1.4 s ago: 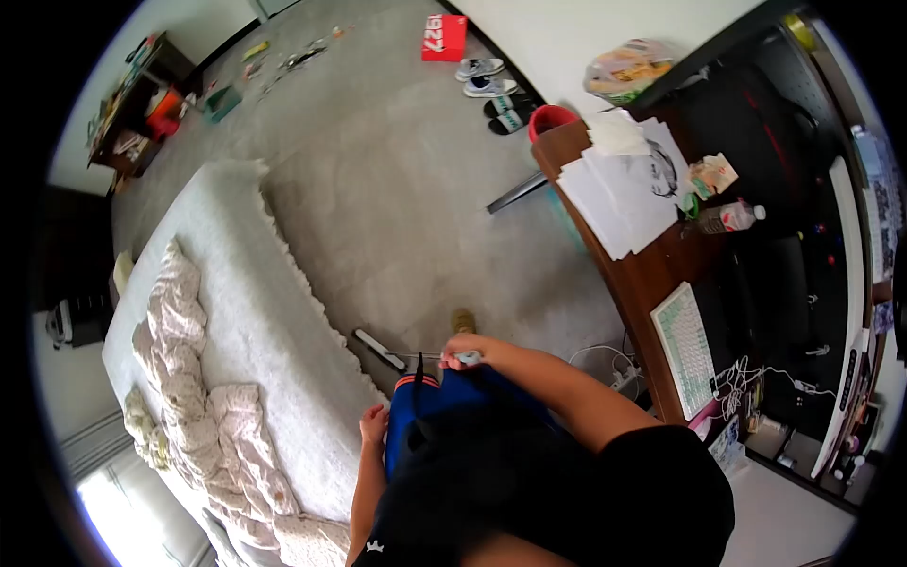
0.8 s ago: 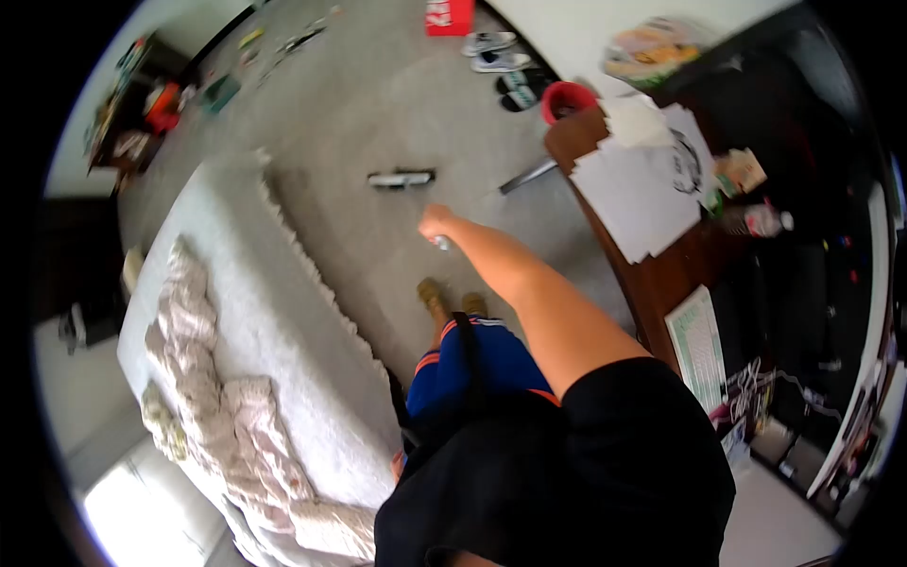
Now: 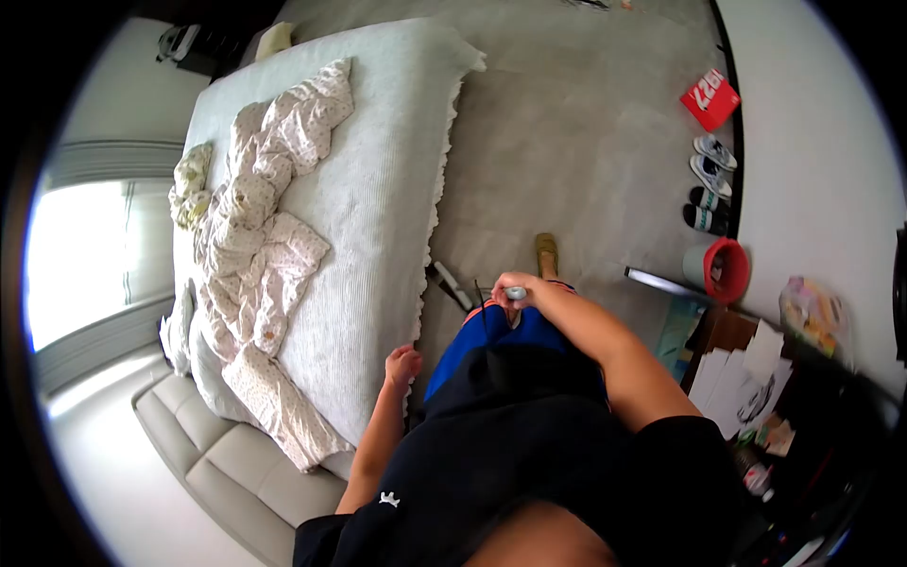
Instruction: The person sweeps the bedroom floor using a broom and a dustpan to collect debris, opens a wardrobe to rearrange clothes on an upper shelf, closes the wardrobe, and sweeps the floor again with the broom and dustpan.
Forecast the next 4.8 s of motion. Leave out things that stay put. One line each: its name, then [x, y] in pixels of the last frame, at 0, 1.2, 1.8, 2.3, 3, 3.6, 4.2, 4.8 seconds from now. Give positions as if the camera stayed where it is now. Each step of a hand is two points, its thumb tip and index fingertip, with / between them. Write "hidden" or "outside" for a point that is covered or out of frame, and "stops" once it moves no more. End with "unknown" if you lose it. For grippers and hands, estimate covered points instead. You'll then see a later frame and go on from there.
broom with grey head and metal handle: [462, 291] [534, 153] [597, 70] [600, 124] [589, 220] [634, 66] [679, 163] [644, 15]
left hand: [415, 352]/[414, 347] [465, 306]/[460, 306] [437, 246]/[433, 246] [416, 103]/[418, 106] [422, 90]/[426, 92] [412, 97]/[415, 101] [475, 58]/[476, 62] [534, 69]/[529, 71]
right hand: [491, 292]/[494, 295] [567, 176]/[567, 180] [612, 96]/[615, 97] [613, 215]/[619, 212] [550, 177]/[552, 180] [598, 93]/[595, 96] [658, 158]/[661, 159] [614, 7]/[617, 9]

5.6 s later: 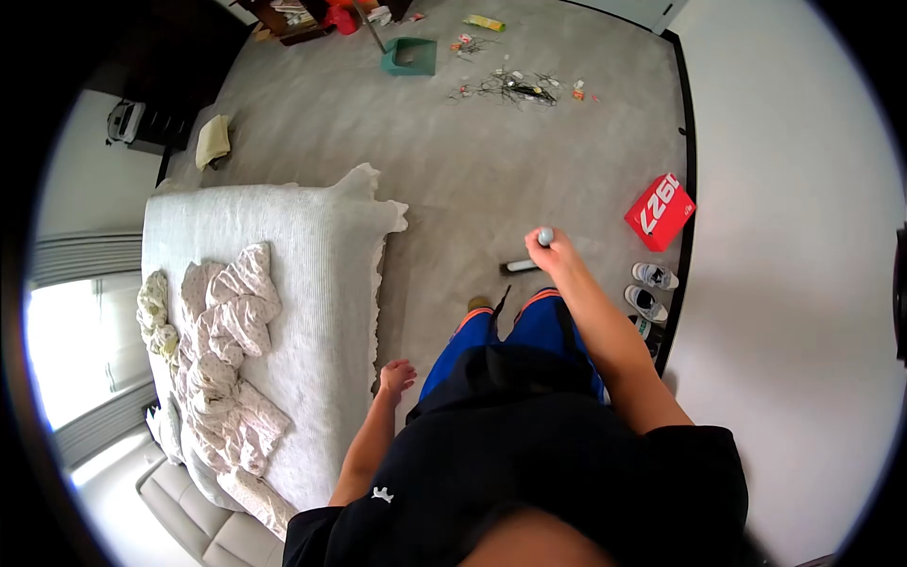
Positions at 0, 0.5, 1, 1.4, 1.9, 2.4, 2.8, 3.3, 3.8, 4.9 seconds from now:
broom with grey head and metal handle: [523, 264] [555, 91] [564, 135] [517, 254] [542, 128] [485, 273] [419, 268] [466, 135] [480, 146] [447, 131]
left hand: [408, 367]/[408, 362] [490, 361]/[487, 359] [577, 311]/[567, 311] [595, 347]/[587, 346] [597, 355]/[592, 354] [580, 372]/[575, 369] [582, 374]/[578, 373] [539, 321]/[535, 322] [542, 326]/[537, 324] [553, 323]/[548, 324]
right hand: [538, 226]/[544, 233] [553, 111]/[560, 117] [633, 172]/[627, 172] [553, 219]/[549, 225] [595, 116]/[591, 117] [547, 234]/[542, 238] [456, 238]/[459, 243] [528, 109]/[526, 118] [563, 119]/[557, 127] [506, 86]/[504, 96]

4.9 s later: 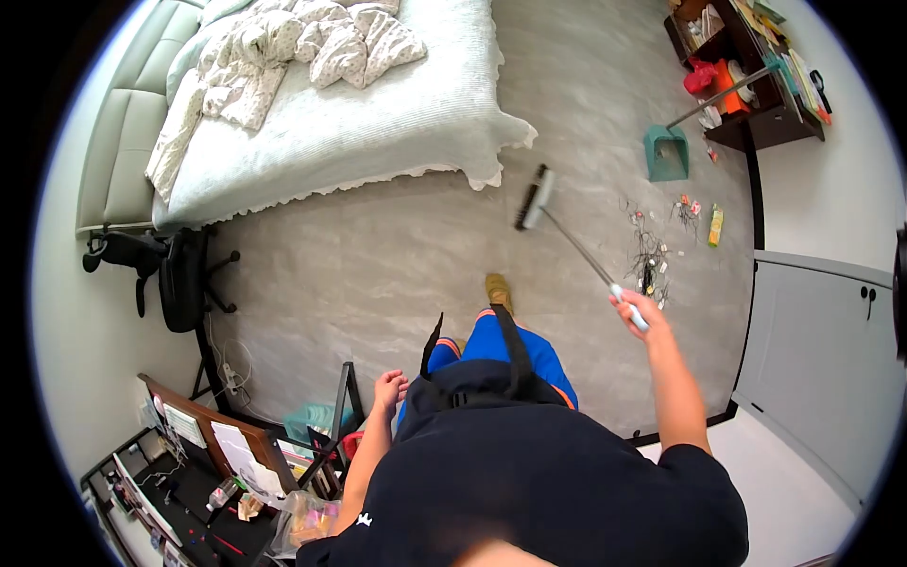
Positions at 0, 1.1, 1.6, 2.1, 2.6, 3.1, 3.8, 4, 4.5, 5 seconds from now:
broom with grey head and metal handle: [568, 237] [683, 269] [637, 251] [697, 298] [643, 388] [603, 373] [699, 391] [647, 418] [678, 435] [707, 469]
left hand: [401, 376]/[400, 371] [447, 245]/[446, 241] [504, 161]/[504, 163] [521, 176]/[519, 176] [609, 204]/[606, 204] [706, 201]/[702, 202] [722, 240]/[716, 240] [719, 250]/[714, 249] [703, 315]/[698, 310] [722, 383]/[718, 378]
right hand: [624, 295]/[616, 291] [676, 322]/[671, 319] [636, 312]/[631, 312] [675, 340]/[675, 341] [599, 412]/[596, 408] [621, 324]/[625, 328] [694, 360]/[694, 363] [663, 362]/[663, 364] [697, 403]/[695, 402] [703, 464]/[701, 466]

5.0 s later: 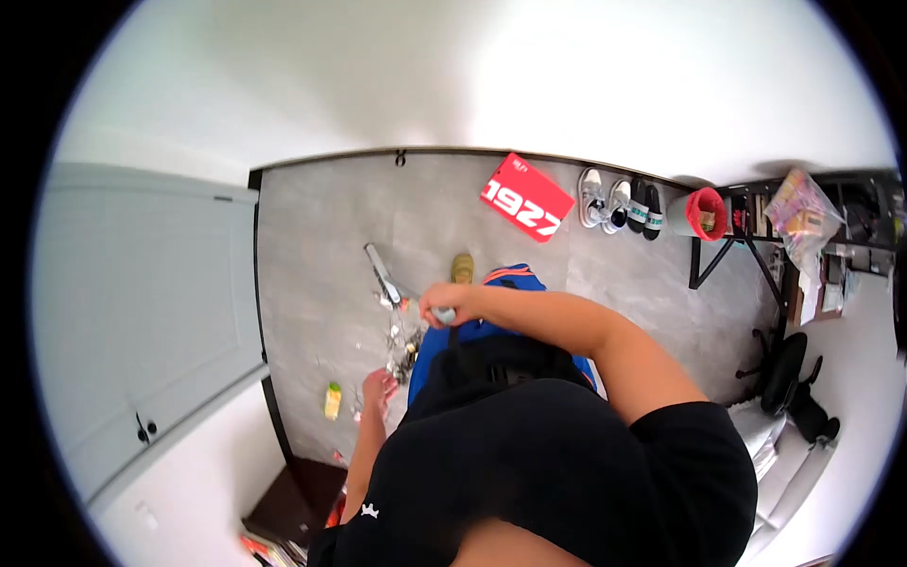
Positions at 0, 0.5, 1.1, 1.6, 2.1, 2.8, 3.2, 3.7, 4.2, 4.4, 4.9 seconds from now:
broom with grey head and metal handle: [398, 286] [385, 232] [384, 226] [450, 181] [423, 240] [351, 346] [349, 238] [297, 291] [255, 288] [251, 242] [268, 300]
left hand: [384, 372]/[386, 369] [363, 341]/[366, 335] [360, 301]/[363, 298] [408, 372]/[405, 368] [527, 412]/[525, 409] [493, 445]/[491, 441] [484, 425]/[483, 420] [488, 372]/[490, 369] [454, 322]/[457, 320] [444, 330]/[448, 327] [428, 341]/[432, 337]
right hand: [418, 306]/[423, 304] [399, 276]/[400, 278] [404, 262]/[409, 259] [489, 219]/[486, 205] [445, 296]/[444, 293] [389, 325]/[385, 322] [390, 249]/[387, 246] [337, 311]/[334, 309] [275, 265]/[278, 264] [276, 240]/[274, 239] [303, 316]/[300, 315]

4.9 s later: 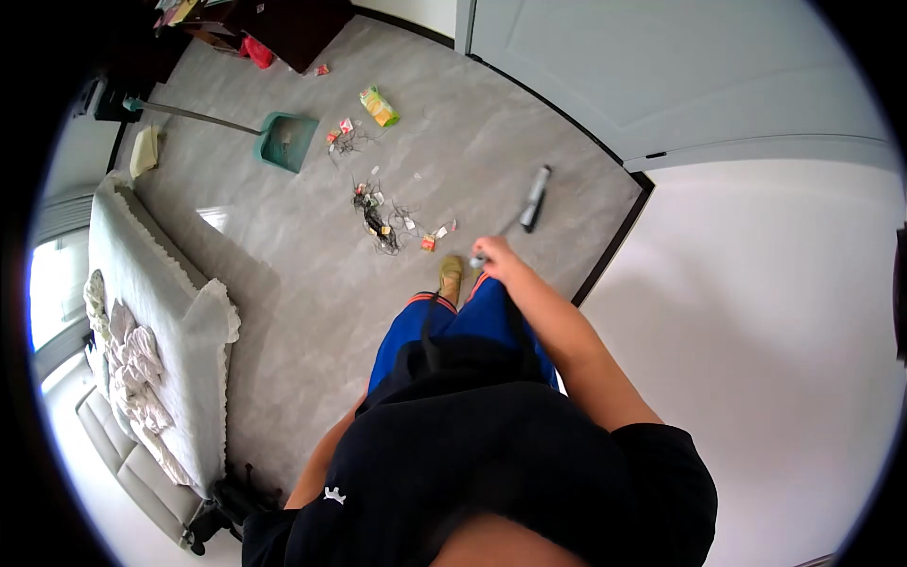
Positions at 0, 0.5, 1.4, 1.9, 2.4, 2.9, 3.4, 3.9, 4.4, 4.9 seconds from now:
broom with grey head and metal handle: [520, 214] [560, 159] [592, 127] [492, 104] [500, 78] [422, 100] [371, 26] [362, 31] outside [277, 55]
left hand: [382, 371]/[383, 368] [420, 327]/[420, 325] [483, 325]/[482, 325] [487, 336]/[487, 334] [494, 357]/[495, 355] [467, 332]/[470, 329] [479, 293]/[483, 293] [427, 229]/[433, 230] [290, 227]/[291, 229] [115, 114]/[117, 89]
right hand: [474, 247]/[477, 244] [591, 212]/[597, 215] [558, 153]/[558, 151] [530, 143]/[527, 142] [501, 126]/[503, 125] [480, 125]/[476, 110] [400, 51]/[397, 47] [445, 16]/[434, 15] [334, 11]/[335, 10] [304, 76]/[311, 65]

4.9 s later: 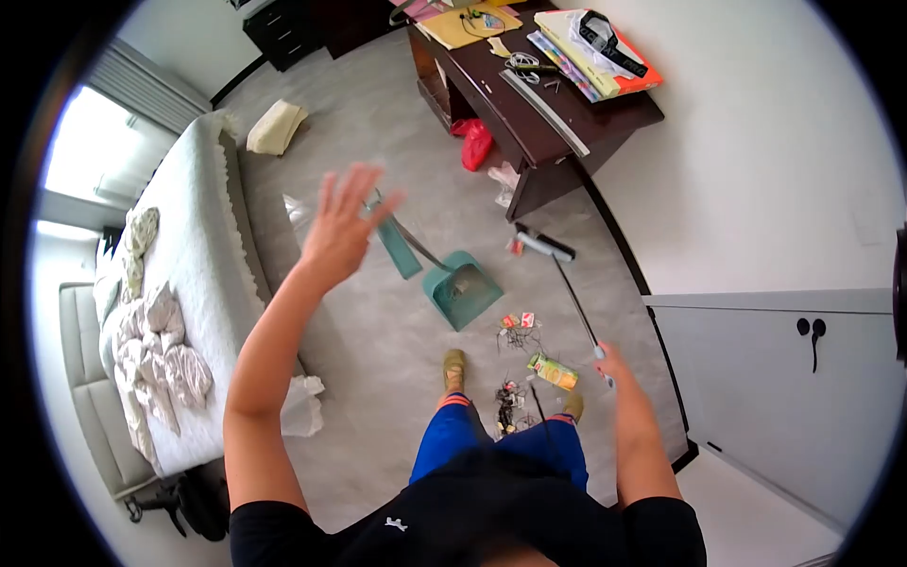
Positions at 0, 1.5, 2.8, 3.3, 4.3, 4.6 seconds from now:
broom with grey head and metal handle: [565, 281] [539, 378] [502, 470] [548, 496] [570, 537] [561, 555]
teal long-handled dustpan: [459, 286] [387, 415] [378, 534] outside outside outside
left hand: [362, 235]/[394, 188] [256, 440]/[247, 437] outside outside outside outside
right hand: [595, 365]/[598, 342] [604, 436]/[599, 420] [569, 509]/[567, 496] [583, 543]/[588, 533] outside/[572, 559] [547, 565]/[551, 565]

